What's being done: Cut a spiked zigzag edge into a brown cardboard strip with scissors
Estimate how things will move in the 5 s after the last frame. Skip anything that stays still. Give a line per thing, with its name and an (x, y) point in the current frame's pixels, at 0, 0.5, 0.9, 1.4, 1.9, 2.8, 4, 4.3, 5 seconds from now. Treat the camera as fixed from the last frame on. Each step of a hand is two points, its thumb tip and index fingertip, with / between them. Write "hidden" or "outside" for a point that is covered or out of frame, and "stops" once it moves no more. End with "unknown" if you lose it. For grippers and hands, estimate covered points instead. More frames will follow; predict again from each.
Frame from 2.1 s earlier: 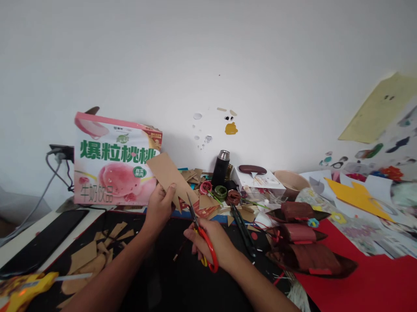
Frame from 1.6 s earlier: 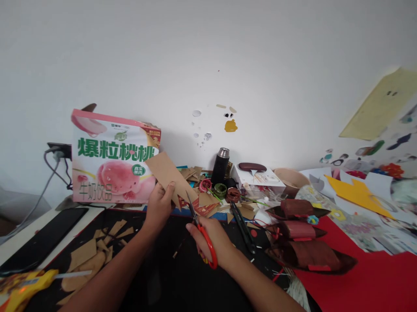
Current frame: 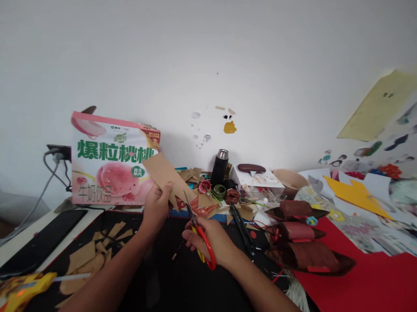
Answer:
brown cardboard strip: (169, 179) (167, 176) (174, 178) stops
left hand: (174, 181)/(173, 185) (173, 180)/(173, 185) (180, 183)/(179, 186) (179, 186)/(178, 189) (179, 186)/(178, 191) (178, 187)/(177, 192) (183, 186)/(181, 190) (183, 186)/(181, 190) (180, 186)/(178, 191)
right hand: (181, 233)/(185, 233) (182, 230)/(185, 232) (185, 225)/(187, 232) (187, 223)/(192, 234) (187, 224)/(192, 234) (189, 225)/(193, 235) (182, 230)/(189, 233) stops

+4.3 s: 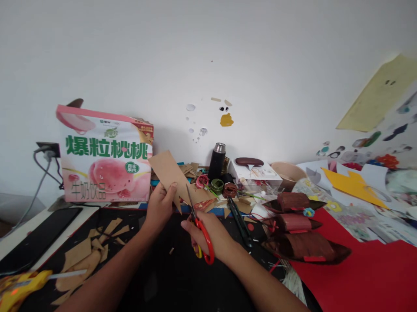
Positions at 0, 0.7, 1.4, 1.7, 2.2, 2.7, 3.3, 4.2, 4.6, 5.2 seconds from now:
brown cardboard strip: (172, 176) (169, 175) (162, 173) (156, 172) (157, 172) (158, 172) (159, 174) (165, 173) (169, 176) (169, 175)
left hand: (178, 181)/(177, 185) (175, 181)/(174, 186) (166, 176)/(166, 181) (160, 174)/(158, 177) (160, 174)/(161, 177) (162, 175)/(162, 178) (163, 176)/(161, 179) (170, 178)/(170, 182) (173, 179)/(173, 184) (174, 180)/(174, 184)

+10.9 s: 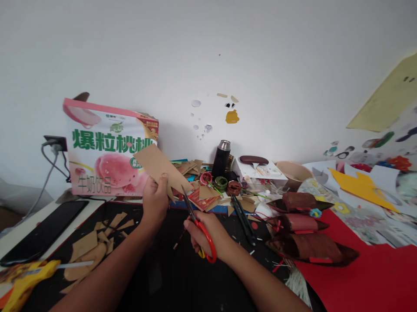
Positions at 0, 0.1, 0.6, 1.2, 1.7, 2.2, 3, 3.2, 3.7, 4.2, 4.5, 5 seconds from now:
brown cardboard strip: (163, 170) (163, 170) (172, 172) (174, 174) (175, 175) (182, 181) (194, 192) (196, 186) (173, 164) (167, 159) (170, 161) (178, 165)
scissors with red and yellow handles: (197, 224) (197, 224) (199, 222) (200, 221) (199, 220) (195, 226) (208, 210) (215, 205) (206, 212) (195, 223) stops
left hand: (167, 172)/(168, 177) (167, 173)/(169, 178) (177, 176)/(176, 182) stops
right hand: (182, 222)/(186, 229) (182, 222)/(186, 228) (181, 222)/(187, 227) (184, 218)/(191, 228) (186, 219)/(190, 228) (180, 226)/(184, 230) (194, 204)/(201, 211) (202, 196)/(206, 203) (194, 205)/(194, 212) (181, 225)/(178, 224) (183, 220)/(183, 225) (181, 222)/(183, 227)

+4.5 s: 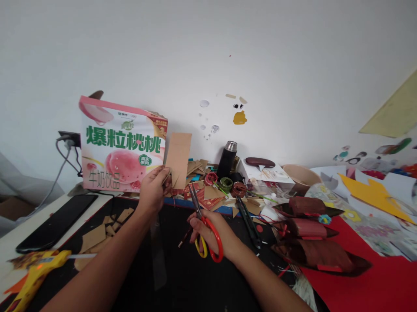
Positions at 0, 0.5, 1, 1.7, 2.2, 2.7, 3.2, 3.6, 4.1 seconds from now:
brown cardboard strip: (178, 160) (185, 165) stops
left hand: (173, 168)/(166, 175) (179, 171)/(174, 182) (179, 171)/(175, 182) (181, 172)/(177, 184) stops
right hand: (189, 219)/(188, 224) (188, 221)/(188, 226) (187, 222)/(189, 225) (189, 219)/(190, 225) (189, 219)/(192, 225) (191, 216)/(197, 227) (193, 216)/(200, 229) (194, 216)/(200, 228) (190, 218)/(195, 225)

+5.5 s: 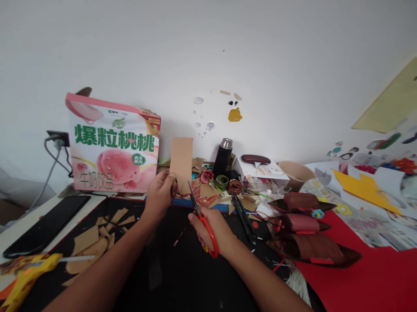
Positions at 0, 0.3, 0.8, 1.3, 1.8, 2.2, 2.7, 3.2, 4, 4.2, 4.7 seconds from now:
brown cardboard strip: (181, 165) (181, 164) (182, 164) (182, 165) (182, 165) (182, 165) (185, 167) (185, 168) (186, 167) (186, 167) (190, 168)

